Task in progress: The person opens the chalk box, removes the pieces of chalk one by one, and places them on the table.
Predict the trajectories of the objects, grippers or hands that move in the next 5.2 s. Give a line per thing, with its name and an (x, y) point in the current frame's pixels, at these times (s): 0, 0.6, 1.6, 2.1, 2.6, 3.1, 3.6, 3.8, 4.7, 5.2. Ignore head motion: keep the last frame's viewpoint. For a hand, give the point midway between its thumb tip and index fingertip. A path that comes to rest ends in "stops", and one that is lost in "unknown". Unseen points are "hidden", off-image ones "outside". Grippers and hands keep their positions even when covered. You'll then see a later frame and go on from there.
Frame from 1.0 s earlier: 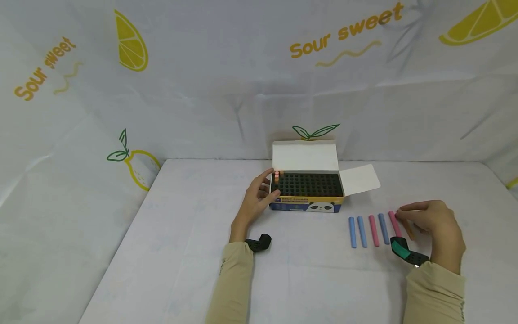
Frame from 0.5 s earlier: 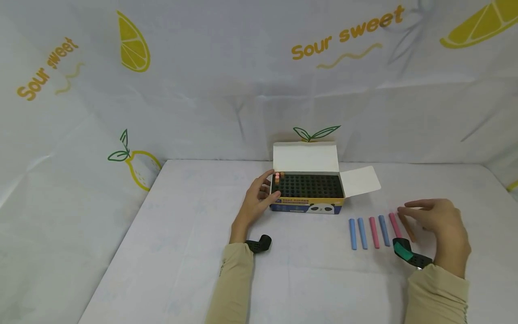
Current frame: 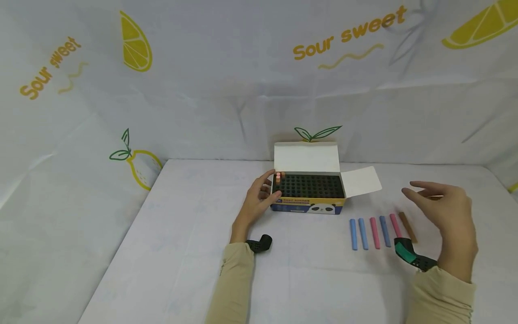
orange-brown chalk stick: (283, 175) (283, 175) (283, 175) (283, 175) (283, 174) (283, 174) (284, 173) (283, 173) (286, 167) (297, 174)
right hand: (416, 188) (387, 165) (294, 172) (289, 177) (289, 175) (289, 173) (289, 170) (288, 168) (290, 161) (303, 168)

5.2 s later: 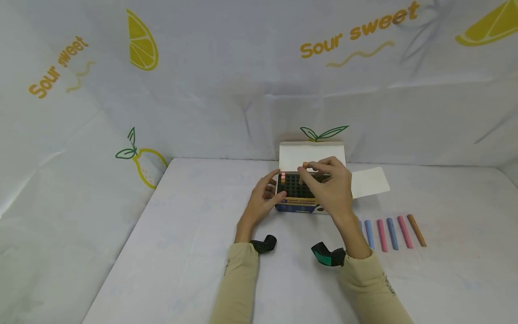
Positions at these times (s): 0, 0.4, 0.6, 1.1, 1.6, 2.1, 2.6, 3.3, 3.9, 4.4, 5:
orange-brown chalk stick: (303, 175) (326, 183) (331, 187) (362, 191) (407, 205) (433, 226) (429, 226) stops
right hand: (309, 168) (331, 176) (336, 182) (369, 185) (411, 198) (442, 217) (436, 221) (433, 222) (441, 204) (421, 189) (360, 174)

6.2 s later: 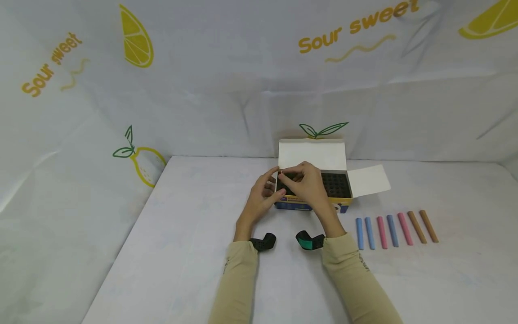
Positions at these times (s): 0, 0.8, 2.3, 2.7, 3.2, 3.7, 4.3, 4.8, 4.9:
orange-brown chalk stick: (282, 179) (283, 179) (284, 174) (290, 168) (306, 175) (330, 184) (358, 186) (418, 191) (434, 196)
right hand: (286, 175) (288, 182) (288, 169) (296, 162) (311, 170) (336, 178) (365, 178) (426, 182) (441, 187)

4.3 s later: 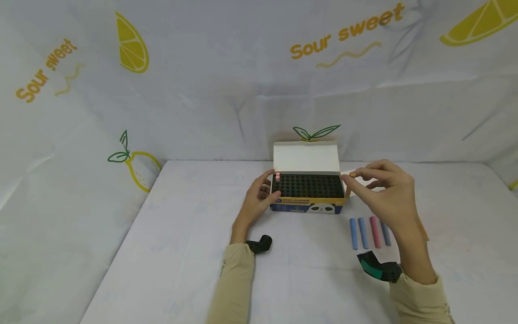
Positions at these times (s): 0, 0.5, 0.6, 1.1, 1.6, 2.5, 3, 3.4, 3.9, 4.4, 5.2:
orange-brown chalk stick: (350, 186) (406, 191) (422, 195) (442, 222) (434, 223) stops
right hand: (357, 179) (414, 182) (428, 186) (450, 211) (441, 213) (439, 216) (438, 215) (444, 214) (453, 202) (440, 197) (419, 184)

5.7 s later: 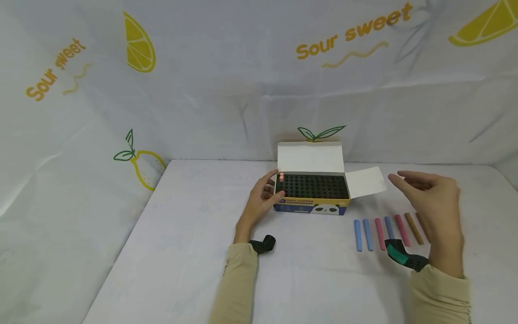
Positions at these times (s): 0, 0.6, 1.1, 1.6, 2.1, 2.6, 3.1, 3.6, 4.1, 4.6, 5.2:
pink chalk stick: (282, 179) (282, 179) (282, 179) (282, 179) (282, 178) (282, 178) (281, 175) (280, 174) (285, 173) (294, 182) (311, 183)
right hand: (405, 179) (373, 167) (328, 166) (292, 175) (286, 181) (287, 180) (285, 173) (285, 174) (292, 168) (301, 177) (318, 177)

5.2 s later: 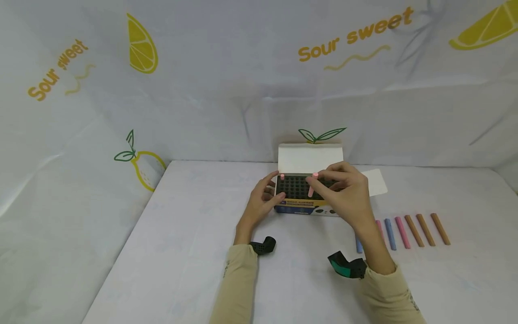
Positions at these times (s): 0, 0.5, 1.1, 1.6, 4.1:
pink chalk stick: (312, 184) (333, 187) (367, 188) (428, 195) (454, 227)
right hand: (319, 179) (339, 183) (375, 181) (441, 186) (466, 219)

